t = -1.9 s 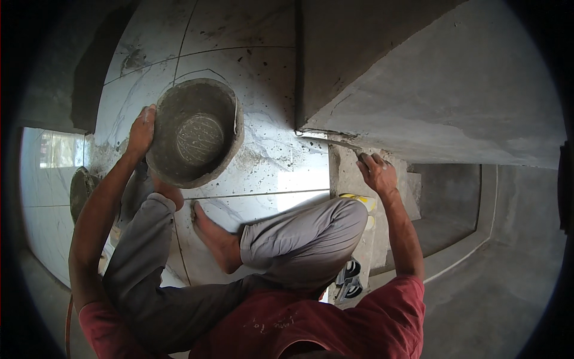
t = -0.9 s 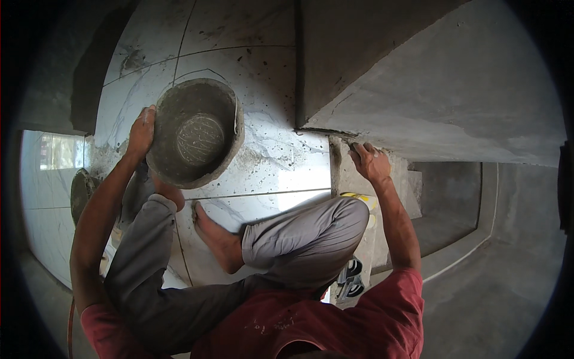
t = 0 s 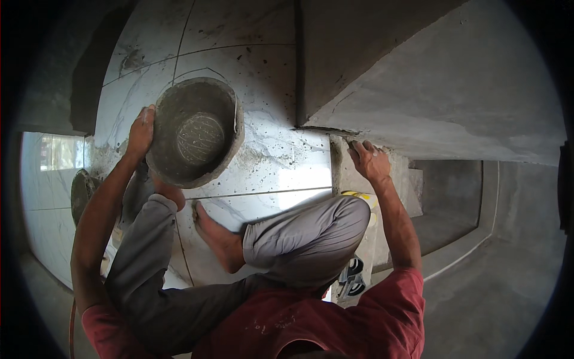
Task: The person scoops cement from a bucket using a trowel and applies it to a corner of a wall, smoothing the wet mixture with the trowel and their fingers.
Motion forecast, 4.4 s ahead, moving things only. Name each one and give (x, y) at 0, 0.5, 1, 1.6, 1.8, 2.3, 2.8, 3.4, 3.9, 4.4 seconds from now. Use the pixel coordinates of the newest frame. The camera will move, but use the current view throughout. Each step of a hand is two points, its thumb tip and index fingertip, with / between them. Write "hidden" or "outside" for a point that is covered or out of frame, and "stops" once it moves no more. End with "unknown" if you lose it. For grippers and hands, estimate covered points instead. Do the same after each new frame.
grey cement bucket with wire handle: (195, 133) (196, 131) (186, 129) (185, 126) (185, 124) (204, 131) (221, 147) (218, 152) (217, 154) (214, 155)
pointed trowel with wooden handle: (335, 134) (337, 153) (304, 171) (296, 164) (298, 163) (293, 166) (305, 157) (323, 145) (310, 138) (314, 132)
left hand: (153, 103)/(154, 106) (153, 103)/(155, 107) (148, 103)/(153, 108) (150, 100)/(155, 104) (150, 101)/(155, 102) (170, 95)/(166, 98) (187, 110)/(179, 104) (194, 117)/(186, 112) (194, 122)/(188, 111) (192, 121)/(187, 113)
right hand: (353, 150)/(358, 145) (354, 177)/(358, 169) (296, 197)/(296, 192) (283, 181)/(287, 179) (287, 185)/(292, 179) (281, 182)/(287, 179) (286, 179)/(289, 174) (299, 171)/(302, 165) (300, 153)/(296, 157) (299, 149)/(297, 153)

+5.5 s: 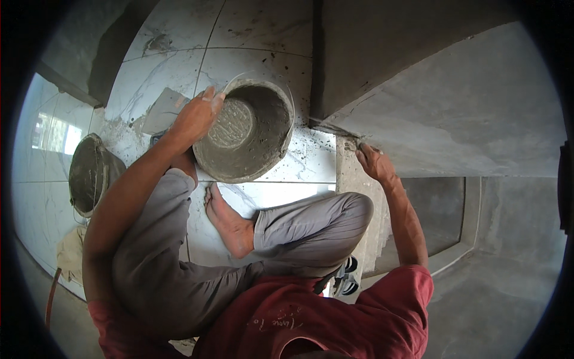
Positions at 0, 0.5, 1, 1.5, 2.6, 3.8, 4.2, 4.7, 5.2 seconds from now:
grey cement bucket with wire handle: (242, 131) (243, 130) (239, 128) (224, 124) (217, 123) stops
pointed trowel with wooden handle: (343, 134) (343, 128) (339, 138) (334, 135) (318, 146) (312, 148) (318, 144) (313, 148) (321, 139)
left hand: (222, 96)/(211, 95) (223, 91)/(211, 93) (214, 87)/(203, 88) (193, 85)/(188, 91) (187, 88)/(177, 87) (183, 86)/(178, 93) stops
right hand: (357, 149)/(361, 143) (355, 150)/(360, 145) (352, 155)/(356, 150) (347, 154)/(352, 150) (338, 155)/(342, 148) (330, 155)/(338, 149) stops

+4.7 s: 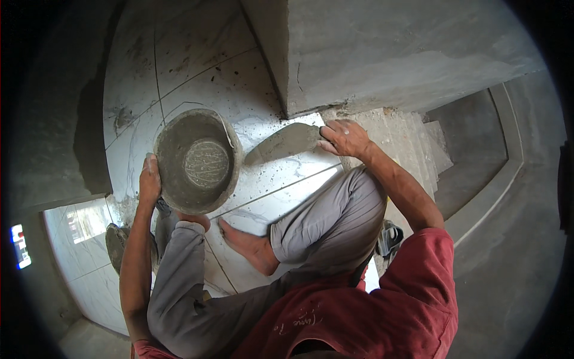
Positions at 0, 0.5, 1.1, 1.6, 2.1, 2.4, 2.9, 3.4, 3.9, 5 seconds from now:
grey cement bucket with wire handle: (197, 162) (196, 163) (198, 164) (196, 163) (194, 165) (196, 166) (205, 161) (200, 166) (202, 164) (211, 162)
pointed trowel with wooden handle: (299, 139) (302, 126) (333, 115) (332, 113) (331, 136) (334, 138) (332, 128) (328, 155) (332, 123) (379, 132)
left hand: (153, 154)/(154, 155) (151, 155)/(156, 157) (152, 154)/(151, 156) (150, 157)/(152, 158) (149, 157)/(152, 161) (152, 156)/(150, 159) (158, 145)/(158, 150) (154, 155)/(149, 158) (155, 152)/(153, 157) (164, 148)/(161, 149)
right hand: (320, 135)/(328, 126) (320, 135)/(329, 126) (355, 123)/(363, 115) (352, 123)/(361, 114) (351, 125)/(359, 117) (356, 141)/(365, 133) (359, 136)/(364, 126) (352, 139)/(357, 127) (358, 134)/(365, 125) (390, 156)/(398, 151)

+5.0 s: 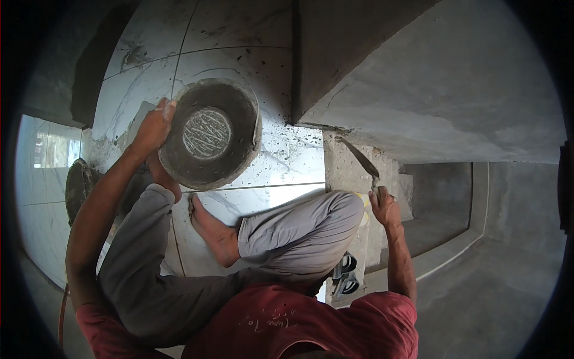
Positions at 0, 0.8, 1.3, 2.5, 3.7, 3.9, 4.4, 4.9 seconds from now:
pointed trowel with wooden handle: (369, 168) (350, 132) (341, 130) (329, 132) (290, 160) (292, 155) (318, 152) (317, 156)
left hand: (173, 100)/(166, 100) (185, 104)/(175, 100) (183, 104)/(175, 105) (180, 107)/(172, 104) (169, 103)/(166, 106) (168, 103)/(164, 104) (167, 103)/(165, 105) (182, 106)/(173, 106)
right hand: (371, 192)/(379, 190) (378, 154)/(383, 147) (365, 152)/(371, 147) (349, 153)/(354, 146) (271, 180)/(286, 171) (272, 180)/(288, 168) (322, 179)/(330, 169) (334, 192)/(336, 178)

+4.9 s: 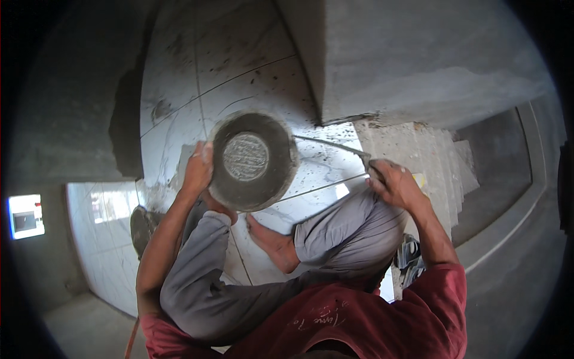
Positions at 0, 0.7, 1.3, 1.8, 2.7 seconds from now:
grey cement bucket with wire handle: (251, 162) (235, 163) (209, 109) stops
pointed trowel with wooden handle: (347, 149) (311, 180) (351, 185) (371, 144) (374, 121)
left hand: (212, 141)/(207, 143) (201, 149)/(196, 149) (202, 127)/(207, 137) (251, 199)/(249, 180) (242, 207)/(236, 191)
right hand: (373, 179)/(372, 164) (335, 214)/(334, 199) (351, 224)/(351, 208) (385, 169)/(390, 160) (402, 138)/(405, 134)

